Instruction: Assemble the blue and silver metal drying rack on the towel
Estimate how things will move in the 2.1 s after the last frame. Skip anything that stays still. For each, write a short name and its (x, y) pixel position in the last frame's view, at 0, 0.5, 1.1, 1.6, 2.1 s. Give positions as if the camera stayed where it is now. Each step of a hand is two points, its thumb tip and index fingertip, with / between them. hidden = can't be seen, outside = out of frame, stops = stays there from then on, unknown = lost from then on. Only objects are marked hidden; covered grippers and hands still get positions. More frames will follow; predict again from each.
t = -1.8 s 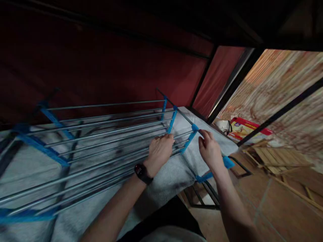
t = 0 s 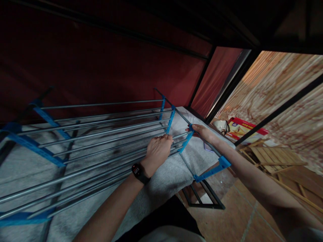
left hand: (172, 141)/(170, 143) (171, 141)/(170, 143) (165, 146)/(163, 138) (162, 145)/(160, 146) (161, 149)/(160, 139)
right hand: (190, 126)/(188, 128) (190, 126)/(187, 128) (191, 154)/(188, 156) (188, 159)/(186, 160) (191, 151)/(188, 151)

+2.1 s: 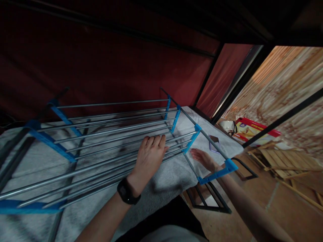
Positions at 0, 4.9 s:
left hand: (166, 148)/(165, 138) (56, 215)/(49, 215)
right hand: (196, 151)/(193, 151) (191, 166)/(188, 158)

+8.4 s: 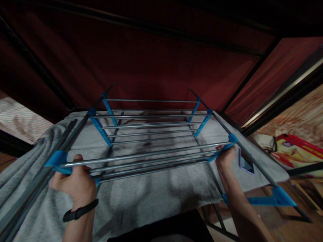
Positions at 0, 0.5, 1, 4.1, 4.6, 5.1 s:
right hand: (228, 145)/(227, 146) (228, 145)/(226, 145) (227, 149)/(225, 146) (196, 151)/(195, 139) (241, 148)/(238, 146) (240, 146)/(238, 144)

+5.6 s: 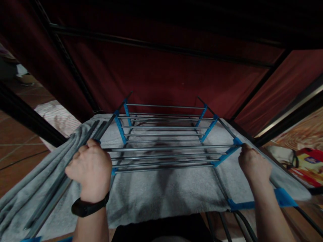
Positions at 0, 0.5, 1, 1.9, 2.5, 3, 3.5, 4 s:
left hand: (96, 145)/(94, 150) (95, 152)/(92, 155) (98, 148)/(94, 151) (103, 140)/(98, 144) (105, 138)/(101, 143) (106, 139)/(101, 143) (104, 142)/(103, 142) (136, 172)/(144, 163)
right hand: (243, 151)/(242, 150) (246, 151)/(243, 152) (243, 149)/(243, 148) (238, 142)/(239, 140) (238, 141)/(238, 138) (236, 141)/(237, 138) (239, 141)/(237, 143) (227, 143)/(230, 134)

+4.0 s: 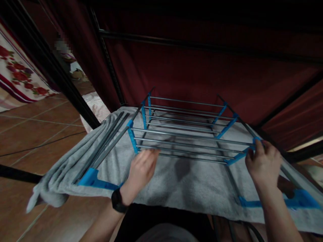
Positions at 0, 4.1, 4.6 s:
left hand: (153, 159)/(161, 152) (131, 198)/(134, 192) (129, 201)/(133, 194)
right hand: (249, 149)/(255, 140) (192, 204)/(188, 207) (170, 204)/(161, 198)

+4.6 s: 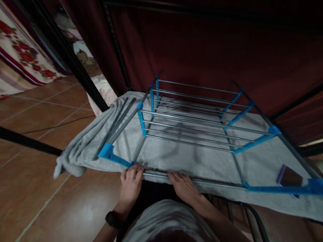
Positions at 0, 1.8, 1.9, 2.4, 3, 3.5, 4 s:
blue and silver metal drying rack: (191, 129) (190, 129) (190, 129) (189, 130) (189, 125) (186, 123) (191, 125)
silver metal rod: (188, 179) (188, 176) (188, 177) (187, 177) (189, 172) stops
left hand: (139, 176)/(142, 171) (135, 169)/(135, 161) unknown
right hand: (175, 182)/(167, 177) (177, 179)/(168, 171) (177, 179)/(168, 171) (175, 178)/(168, 172) (255, 208)/(260, 206) (249, 188)/(248, 181) (249, 189)/(250, 184)

